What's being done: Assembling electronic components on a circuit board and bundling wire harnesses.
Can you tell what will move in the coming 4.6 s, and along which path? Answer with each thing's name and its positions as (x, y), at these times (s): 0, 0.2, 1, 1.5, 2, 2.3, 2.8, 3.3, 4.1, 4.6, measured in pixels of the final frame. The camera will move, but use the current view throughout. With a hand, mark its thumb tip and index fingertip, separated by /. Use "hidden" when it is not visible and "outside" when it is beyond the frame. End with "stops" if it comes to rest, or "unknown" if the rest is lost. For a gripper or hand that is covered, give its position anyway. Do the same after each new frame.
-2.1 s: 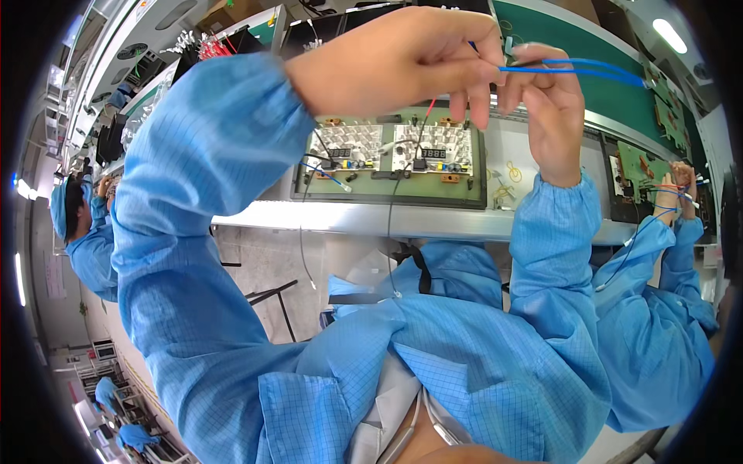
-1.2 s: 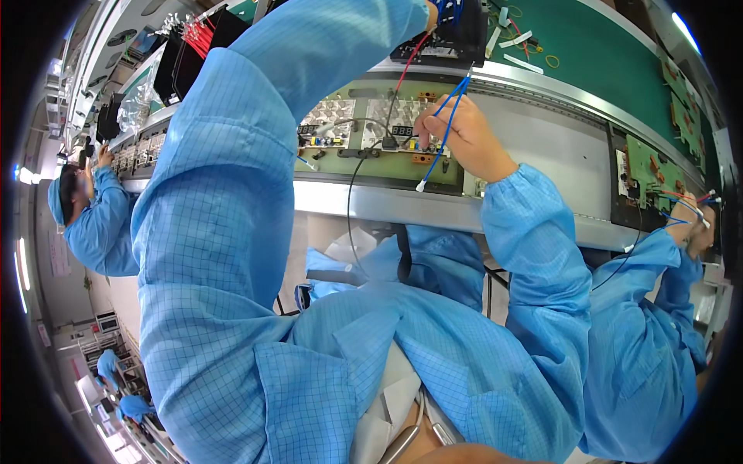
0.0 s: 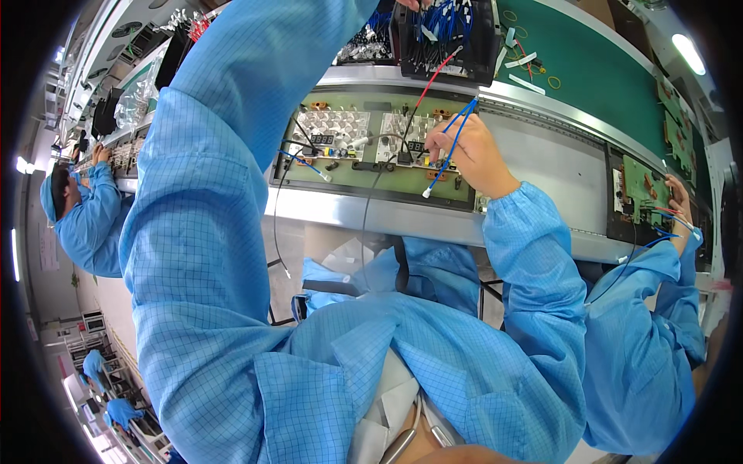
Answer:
forked blue wire with white plug: (461, 118) (458, 119) (441, 119) (454, 131) stops
blue and black wire with white terminal: hidden hidden (108, 212) (142, 183) (320, 175) (128, 158) (211, 89) (284, 108) (305, 131) (301, 128)
blue and black wire with white terminal: hidden hidden (106, 213) (150, 178) (313, 122) (350, 127) (514, 246) (547, 276) (498, 273) (509, 210)
brown wire with white terminal: hidden hidden hidden (457, 138) (425, 151) stops
left hand: outside outside (92, 221)/(96, 205) (183, 189)/(179, 182) (314, 226)/(314, 219) (183, 145)/(187, 144) (256, 84)/(260, 84) (307, 127)/(309, 121) (316, 142)/(321, 133) (315, 145)/(321, 134)
right hand: (440, 135)/(434, 144) (439, 133)/(434, 144) (432, 138)/(429, 146) (468, 162)/(466, 150) (340, 240)/(341, 228) (370, 224)/(373, 218) (421, 258)/(418, 251) (456, 234)/(452, 231) (459, 218)/(458, 210) (456, 177)/(456, 173)

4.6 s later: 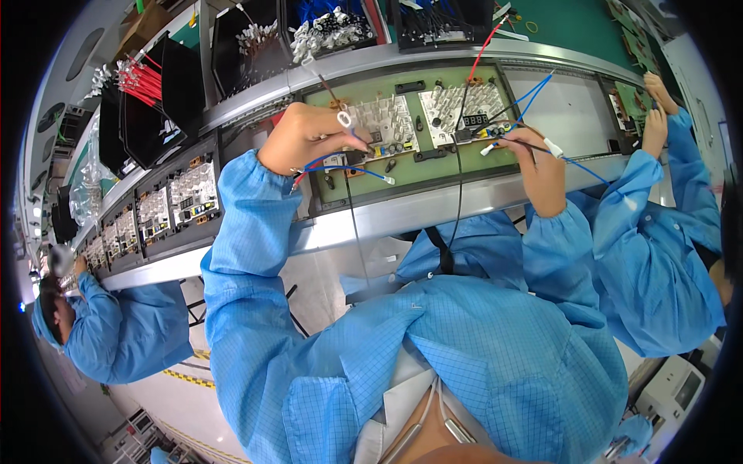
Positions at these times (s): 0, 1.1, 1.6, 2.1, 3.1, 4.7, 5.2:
blue and black wire with white terminal: (354, 133) (453, 193) stops
blue and black wire with white terminal: (571, 161) (554, 148) hidden hidden hidden (563, 205) hidden
left hand: (359, 150)/(360, 136) (192, 284)/(189, 279) (188, 266)/(173, 270) (184, 257)/(180, 248) (174, 265)/(166, 266) (281, 263)/(289, 259) (319, 225)/(319, 214)
right hand: (512, 143)/(509, 139) (537, 121)/(538, 117) (559, 128)/(566, 109) (584, 133)/(591, 114) (584, 132)/(590, 114) unknown

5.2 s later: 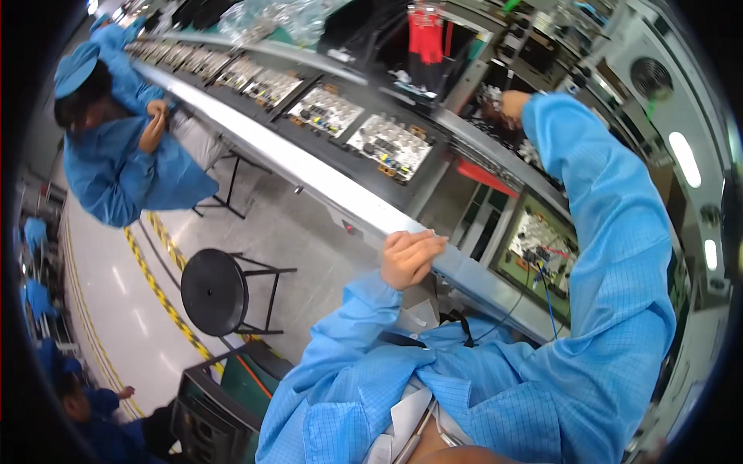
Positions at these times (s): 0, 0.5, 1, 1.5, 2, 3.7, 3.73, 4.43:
left hand: (427, 250)/(438, 244) (427, 259)/(437, 252) (423, 256)/(435, 251) (380, 151)/(395, 139) (345, 47)/(349, 40) (372, 6)/(373, 8) (369, 2)/(370, 4) (324, 94)/(322, 93)
right hand: (494, 108)/(502, 115) (489, 116)/(497, 122) (480, 114)/(489, 121) (427, 47)/(434, 45) (413, 58)/(423, 60) outside outside (384, 71)/(392, 82)

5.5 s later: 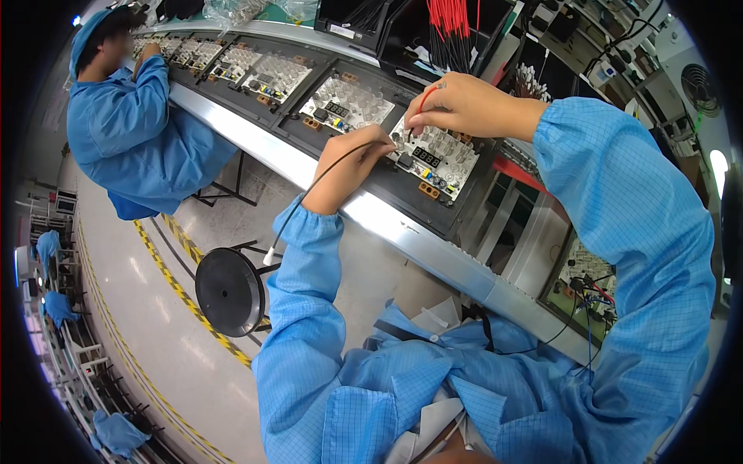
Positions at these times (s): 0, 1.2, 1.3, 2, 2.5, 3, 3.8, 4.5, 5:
red and black wire: (421, 107) (423, 105) (426, 104) (413, 96) (416, 100) (416, 104) (411, 118) (449, 136) (449, 136)
black wire with white terminal: (311, 186) (339, 188) (339, 187) (347, 180) (348, 175) (344, 174) (323, 227) (333, 210) (342, 212)
left hand: (391, 148)/(385, 144) (393, 158)/(390, 150) (392, 157)/(390, 150) (389, 159)/(387, 151) (385, 158)/(386, 150) (383, 158)/(385, 149) (392, 160)/(390, 154) (372, 142)/(377, 136) (362, 258)/(361, 244)
right hand: (416, 121)/(413, 122) (418, 131)/(418, 130) (419, 128)/(418, 127) (411, 135)/(414, 132) (410, 143)/(416, 137) (412, 146)/(417, 140) (422, 152)/(421, 144) (649, 249)/(633, 222) (630, 457)/(637, 433)

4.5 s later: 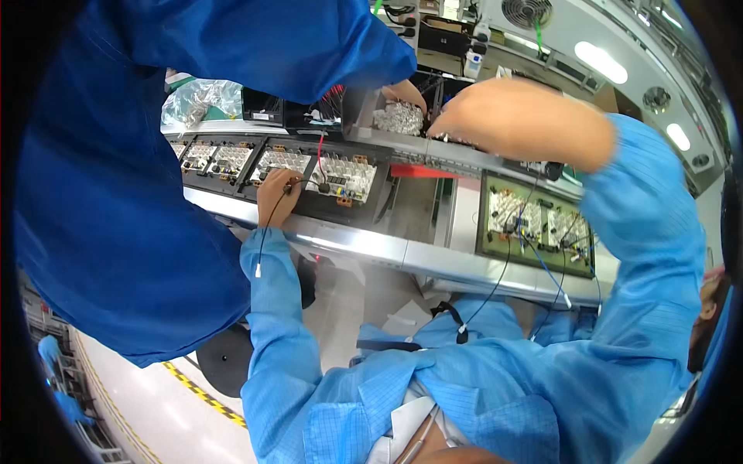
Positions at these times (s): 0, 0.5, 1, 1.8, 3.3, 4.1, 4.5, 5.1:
green tray with two circuit boards: (540, 226) (540, 226) (540, 226) (550, 230) (610, 239) stops
bundle of brown wires with white terminals: (398, 116) (398, 116) (398, 116) (398, 116) (400, 115) (395, 108) (424, 32) (486, 177)
left hand: (297, 184)/(299, 179) (316, 272)/(311, 261) (438, 287)/(449, 270) (488, 260)/(482, 236) (398, 270)/(406, 253) (392, 269)/(403, 257) (391, 267)/(400, 248) (438, 189)/(427, 144)
right hand: (469, 135)/(445, 129) (650, 316)/(633, 289) (639, 288)/(615, 278) (642, 282)/(636, 270) (418, 93)/(402, 89) (404, 101)/(396, 96) (421, 55)/(420, 46) (520, 170)/(461, 167)

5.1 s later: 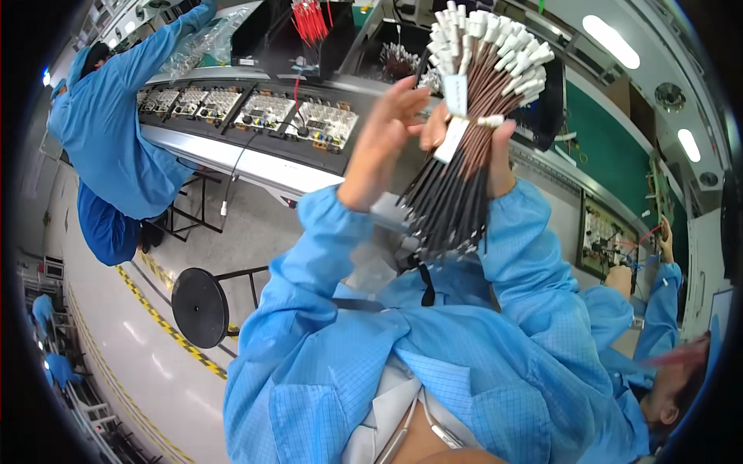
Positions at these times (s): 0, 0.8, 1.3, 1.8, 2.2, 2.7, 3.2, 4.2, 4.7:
bundle of brown wires with white terminals: (470, 130) (436, 188) (424, 233) (419, 230) (430, 217) (411, 218) (417, 213) (418, 236) (426, 231)
single brown wire with white terminal: (492, 121) (454, 181) (441, 225) (426, 221) (443, 218) (443, 202) (426, 207) (438, 229) (439, 214)
left hand: (402, 132)/(402, 84) (454, 214)/(462, 196) (435, 257)/(446, 240) (430, 252)/(429, 235) (434, 254)/(431, 222) (426, 250)/(425, 222) (433, 254)/(429, 218) (402, 289)/(446, 260) (415, 275)/(446, 255)
right hand: (510, 124)/(441, 115) (456, 193)/(466, 171) (452, 226)/(463, 219) (446, 219)/(475, 236) (484, 210)/(514, 227) (474, 217)/(474, 222) (436, 213)/(434, 224) (449, 231)/(451, 258) (465, 203)/(470, 237)

